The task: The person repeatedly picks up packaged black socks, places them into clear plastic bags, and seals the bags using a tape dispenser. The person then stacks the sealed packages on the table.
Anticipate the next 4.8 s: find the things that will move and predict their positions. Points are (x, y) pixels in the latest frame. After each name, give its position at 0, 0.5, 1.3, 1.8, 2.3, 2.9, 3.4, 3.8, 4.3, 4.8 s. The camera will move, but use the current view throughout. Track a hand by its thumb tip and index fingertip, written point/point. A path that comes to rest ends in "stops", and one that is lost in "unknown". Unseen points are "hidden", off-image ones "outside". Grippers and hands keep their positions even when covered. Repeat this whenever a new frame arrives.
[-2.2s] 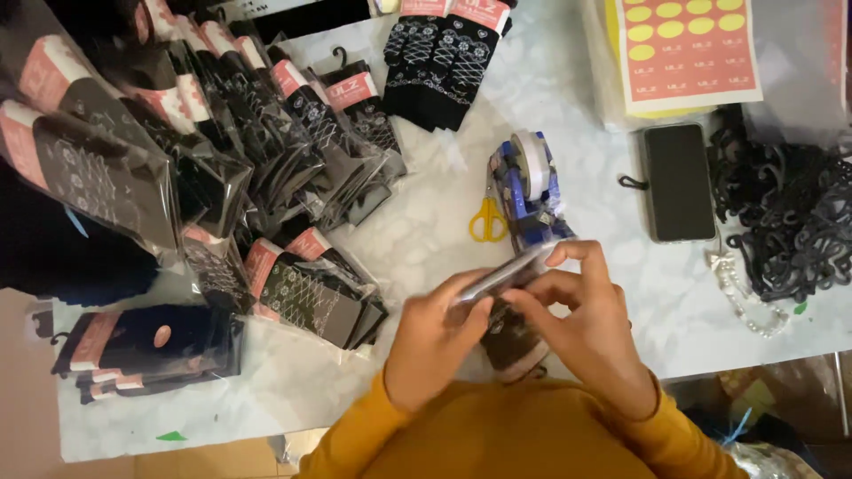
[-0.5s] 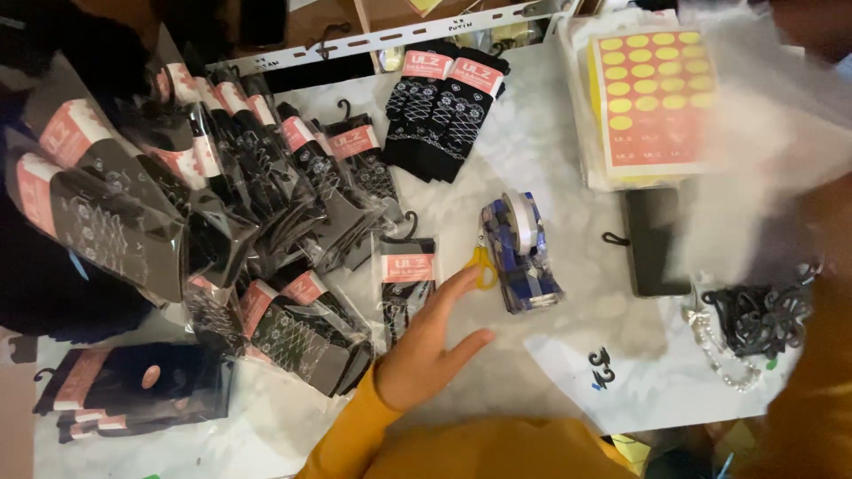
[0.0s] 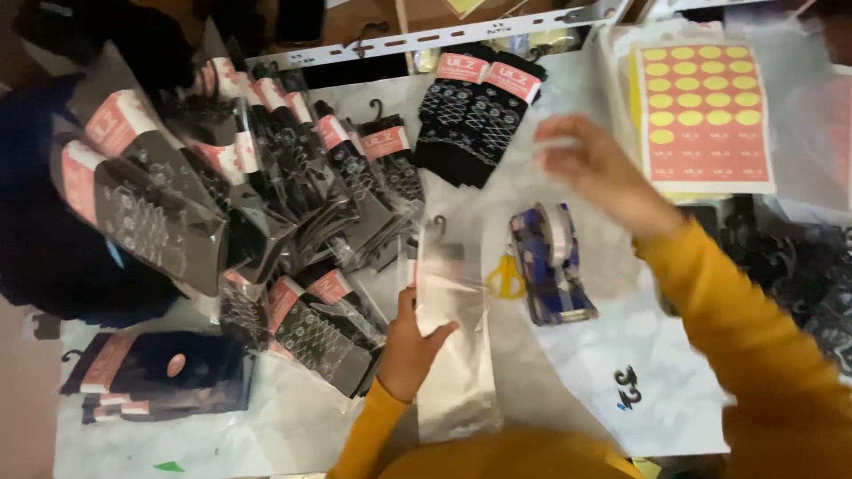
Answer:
black patterned socks with pink label: (494, 122) (497, 122) (624, 251) (563, 322) (579, 344) (529, 382) (514, 375) (529, 371) (555, 386) (562, 383)
stack of clear plastic bags: (453, 339) (442, 311) (457, 412) stops
clear plastic bag: hidden hidden (402, 215) (435, 229) (432, 233) (491, 262) (407, 258) (451, 251) (476, 255) (305, 216)
left hand: (457, 325)/(424, 293) (438, 325)/(428, 309) (428, 251)/(406, 227) (427, 223)/(433, 207) (444, 265)/(478, 211) (515, 328)/(518, 278) (397, 276)/(414, 223) (483, 292)/(476, 269) (485, 298)/(489, 274) (314, 283)/(343, 254)
right hand: (544, 169)/(540, 135) (519, 84)/(532, 85) (634, 223)/(667, 163) (573, 335)/(609, 280) (587, 313)/(598, 254) (529, 355)/(534, 310) (533, 387)/(553, 404) (574, 422)/(544, 392) (602, 411)/(586, 371) (603, 404)/(578, 385)

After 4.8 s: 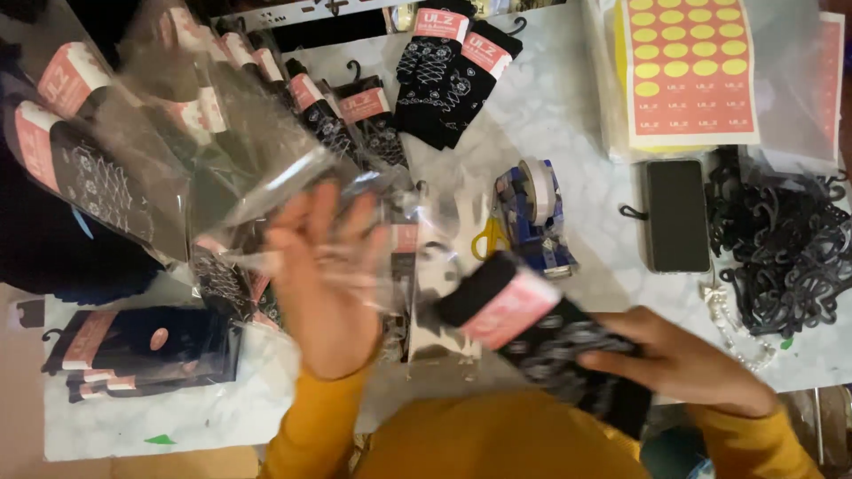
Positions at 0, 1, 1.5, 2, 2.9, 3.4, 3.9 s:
black patterned socks with pink label: (549, 341) (617, 257) (617, 257) (617, 257) (617, 257) (619, 267) (651, 320)
stack of clear plastic bags: (446, 299) (486, 255) (851, 65) (796, 73) stops
stack of clear plastic bags: hidden hidden hidden (622, 63) (475, 247) (463, 299) (438, 336)
pink and yellow sticker sheets: (688, 67) (688, 67) (688, 67) (700, 50) (704, 71) stops
left hand: (287, 238)/(316, 207) (481, 287)/(447, 222) (573, 90)/(569, 71) (620, 64)/(598, 39) (439, 261)/(434, 237) (420, 315)/(413, 306) (411, 274)/(428, 270)
right hand: (588, 357)/(564, 341) (566, 278)/(578, 205) outside (732, 63)/(767, 44) (672, 206)/(688, 190) (622, 231)/(647, 232) (668, 292)/(656, 263)

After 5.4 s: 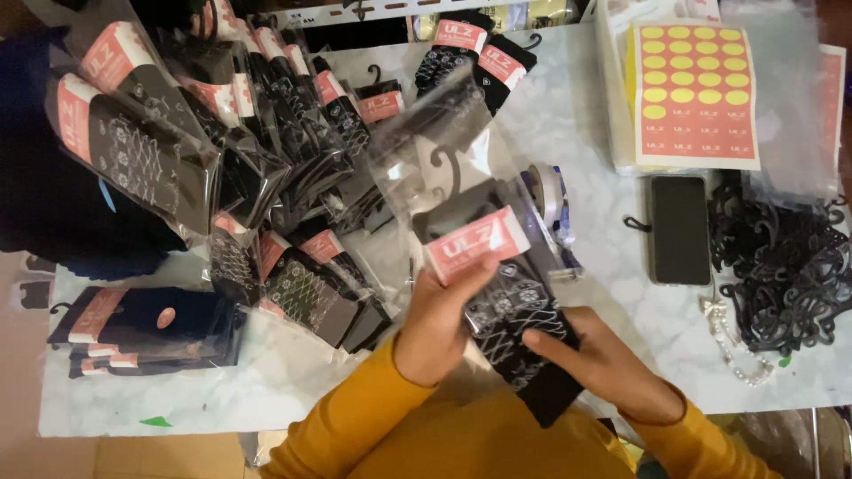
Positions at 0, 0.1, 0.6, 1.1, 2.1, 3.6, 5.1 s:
black patterned socks with pink label: (501, 303) (503, 289) (506, 285) (512, 312) (576, 237) (486, 289) (436, 167)
black patterned socks with pink label: (495, 77) (495, 77) (495, 77) (495, 77) (495, 77) (495, 77) (535, 25)
clear plastic bag: (453, 186) (472, 219) (505, 300) (521, 299) (590, 240) (484, 275) (436, 167)
left hand: (491, 287)/(505, 255) (487, 320)/(507, 272) (479, 227)/(513, 210) (534, 303)/(541, 264) (444, 250)/(493, 229) (459, 258)/(452, 251) (425, 324)/(410, 338)
right hand: (526, 330)/(533, 348) (538, 340)/(531, 346) (556, 395)/(569, 389) (586, 251)/(608, 201) (554, 296)/(566, 286) (580, 299)/(575, 296) (555, 10)/outside

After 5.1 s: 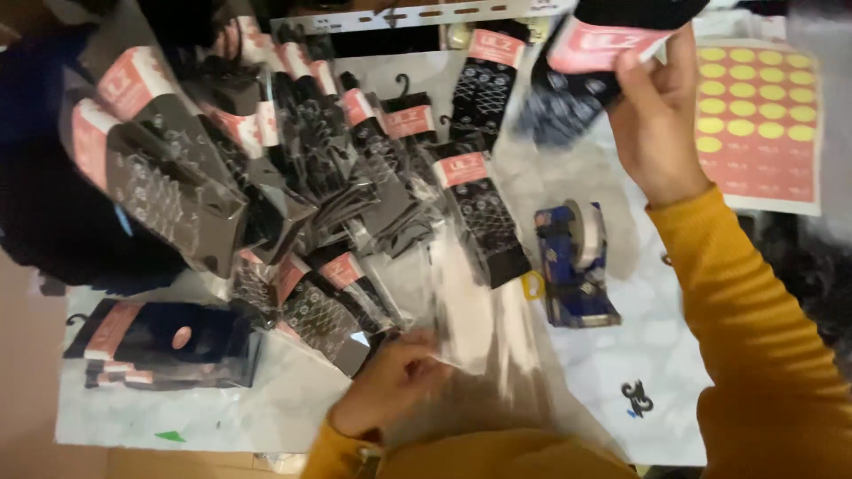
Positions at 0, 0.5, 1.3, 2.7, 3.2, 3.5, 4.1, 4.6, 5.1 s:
black patterned socks with pink label: (596, 69) (600, 400) (589, 415) (528, 407) (564, 445) (614, 334) (527, 378) (543, 385) (510, 351)
clear plastic bag: (453, 299) (423, 248) (547, 295) (534, 373) (568, 423) (598, 356) (527, 373) (543, 376) (511, 344)
left hand: (448, 369)/(432, 381) (431, 266)/(397, 264) (547, 326)/(582, 283) (543, 343)/(562, 288) (573, 421)/(585, 375) (549, 447)/(543, 415) (535, 326)/(524, 307) (499, 357)/(486, 356) (479, 310)/(474, 300)
right hand: (620, 54)/(643, 6) (604, 353)/(593, 347) (592, 356)/(626, 285) (741, 426)/(721, 329) (652, 329)/(675, 353) (842, 223)/(834, 205) (533, 361)/(529, 326) (597, 327)/(568, 356) (594, 345)/(598, 340)

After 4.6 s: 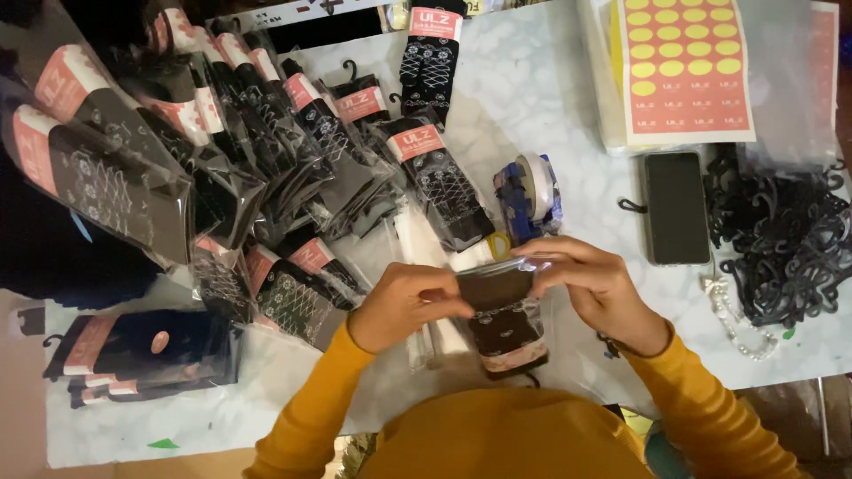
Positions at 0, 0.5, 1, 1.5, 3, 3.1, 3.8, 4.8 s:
black patterned socks with pink label: (505, 317) (477, 297) (484, 300) (431, 204) stops
black patterned socks with pink label: (431, 60) (431, 60) (431, 60) (431, 60) (531, 264) (512, 285) (479, 308) (463, 329)
clear plastic bag: (505, 310) (477, 291) (484, 297) (431, 204) stops
clear plastic bag: hidden hidden hidden hidden (403, 216) (403, 207) (413, 222) (471, 329)
left hand: (468, 305)/(455, 306) (446, 266)/(441, 258) (463, 327)/(460, 292) (442, 330)/(400, 288) (423, 222)/(420, 205) (385, 208)/(404, 194) (471, 257)/(461, 218) (435, 240)/(476, 217)
right hand: (554, 261)/(530, 291) (562, 288)/(564, 282) (521, 295)/(567, 265) (459, 40)/(472, 40) (561, 269)/(593, 205) (530, 288)/(561, 234) (477, 325)/(471, 326) (668, 434)/(712, 434)

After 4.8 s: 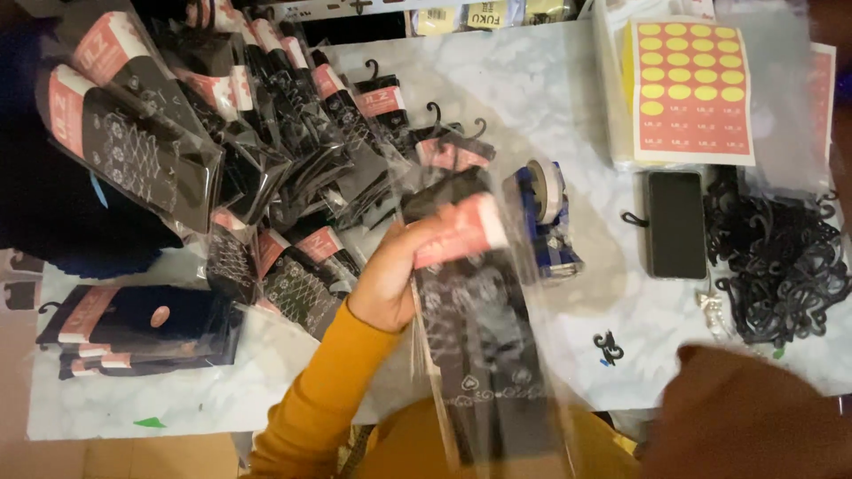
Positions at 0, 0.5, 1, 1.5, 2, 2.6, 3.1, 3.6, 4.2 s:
black patterned socks with pink label: (477, 313) (508, 337) (548, 222) (496, 309) (509, 324) (482, 285) (513, 290) (425, 137) (425, 137)
stack of clear plastic bags: (423, 343) (423, 343) (423, 343) (423, 343) (423, 343) (423, 343) (423, 343) (423, 343) (483, 355)
clear plastic bag: (479, 319) (513, 316) (541, 256) (496, 296) (509, 315) (480, 278) (513, 284) (425, 137) (425, 137)
left hand: (457, 223)/(496, 206) (531, 311)/(549, 281) (521, 352)/(525, 336) (499, 267)/(491, 235) (474, 274)/(492, 272) (449, 244)/(437, 233) (491, 291)/(494, 258) (414, 296)/(385, 250) (450, 330)/(413, 298)
right hand: (666, 429)/(709, 431) (581, 241)/(587, 235) (641, 78)/(702, 45) (493, 313)/(491, 299) (548, 250)/(530, 259) (561, 288)/(564, 286) (521, 286)/(568, 265) (512, 342)/(525, 306) (479, 331)/(491, 323)

